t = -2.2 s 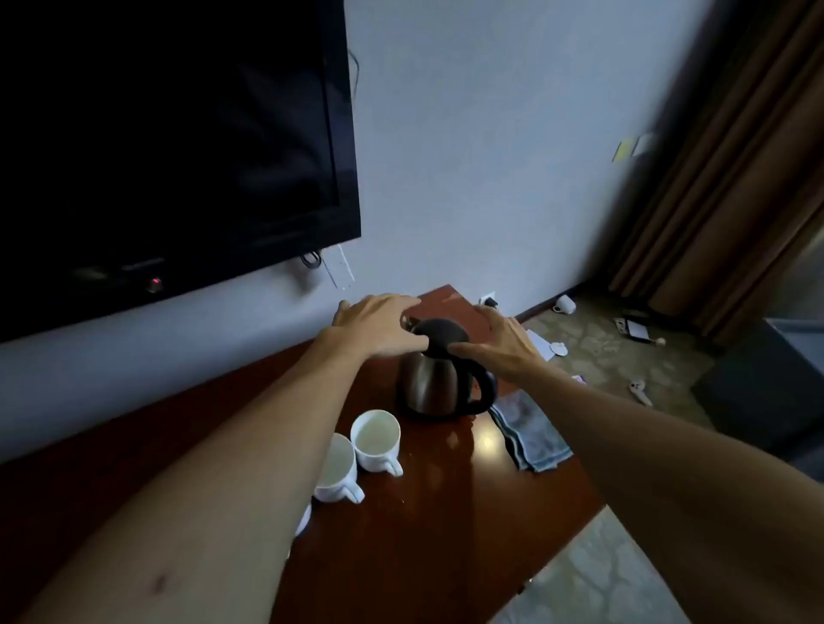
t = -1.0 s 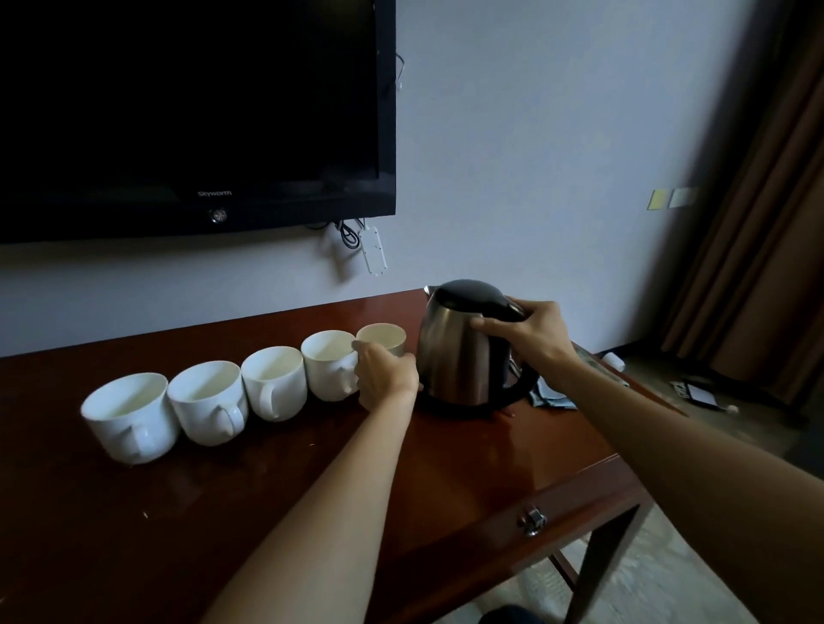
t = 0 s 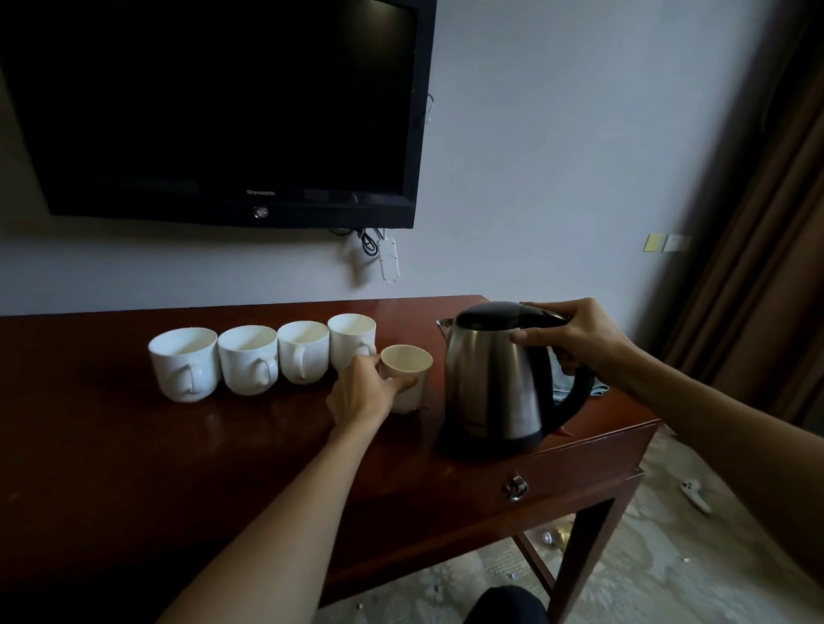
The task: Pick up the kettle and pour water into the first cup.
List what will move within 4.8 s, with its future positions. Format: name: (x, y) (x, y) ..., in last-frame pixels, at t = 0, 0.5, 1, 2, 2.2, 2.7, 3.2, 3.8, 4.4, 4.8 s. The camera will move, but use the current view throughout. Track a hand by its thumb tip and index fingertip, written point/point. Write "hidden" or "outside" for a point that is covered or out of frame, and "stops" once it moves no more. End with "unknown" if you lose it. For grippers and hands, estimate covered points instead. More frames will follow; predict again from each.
stainless steel kettle with black handle: (498, 378) (492, 384) (489, 385) (488, 397) stops
left hand: (417, 376)/(388, 367) (410, 379)/(380, 364) (404, 378)/(372, 357) (408, 390)/(371, 369) stops
right hand: (515, 337)/(513, 318) (503, 339)/(513, 340) (495, 337)/(502, 335) (493, 348)/(511, 351) (494, 347)/(511, 347) (492, 350)/(506, 350) (491, 351)/(505, 346) (493, 350)/(483, 312) stops

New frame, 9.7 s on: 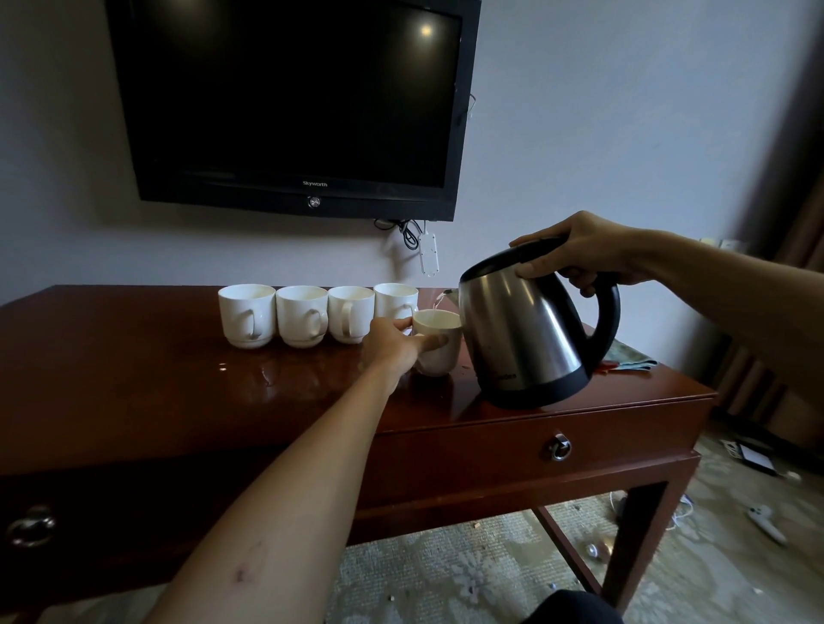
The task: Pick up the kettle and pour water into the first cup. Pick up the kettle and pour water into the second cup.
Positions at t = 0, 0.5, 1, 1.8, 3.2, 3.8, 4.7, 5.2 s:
white ceramic cup: (436, 342) (436, 342) (435, 343) (435, 342) (436, 342) (436, 341) (442, 339) (449, 323)
left hand: (459, 333)/(419, 319) (455, 334)/(416, 320) (456, 334)/(420, 320) (456, 334)/(420, 321) (452, 335)/(418, 322) (452, 334)/(418, 322) (464, 328)/(429, 326) (466, 316)/(437, 319)
right hand: (521, 273)/(509, 252) (521, 273)/(509, 252) (519, 273)/(506, 253) (517, 274)/(505, 253) (516, 273)/(503, 251) (517, 272)/(503, 253) (548, 298)/(561, 266) (539, 285)/(571, 256)

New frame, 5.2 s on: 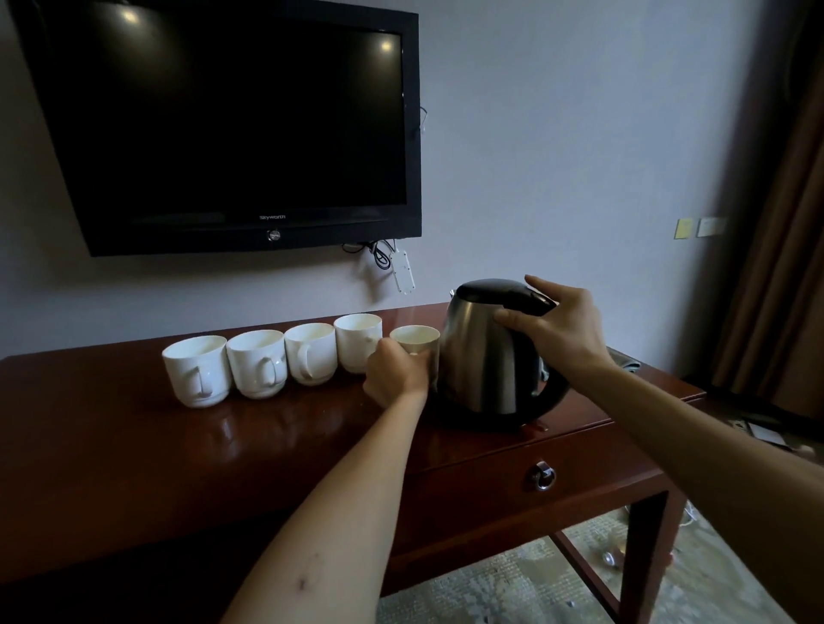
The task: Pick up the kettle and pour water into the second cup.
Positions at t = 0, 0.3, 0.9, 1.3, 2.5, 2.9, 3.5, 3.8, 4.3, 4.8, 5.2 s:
stainless steel kettle with black handle: (496, 354) (499, 342) (494, 330) (493, 332) (486, 370) (474, 366) stops
white ceramic cup: (415, 352) (417, 341) (412, 332) (400, 329) stops
white ceramic cup: (358, 342) (358, 342) (358, 342) (358, 342) (387, 386) stops
left hand: (429, 344)/(401, 350) (428, 335)/(406, 344) (428, 322)/(403, 335) (392, 339)/(354, 331) (401, 376)/(369, 359) (390, 380)/(354, 358) stops
right hand: (495, 309)/(528, 271) (499, 300)/(535, 264) (494, 290)/(528, 260) (493, 291)/(524, 265) (490, 316)/(482, 287) (462, 308)/(452, 291) (445, 308)/(436, 294) stops

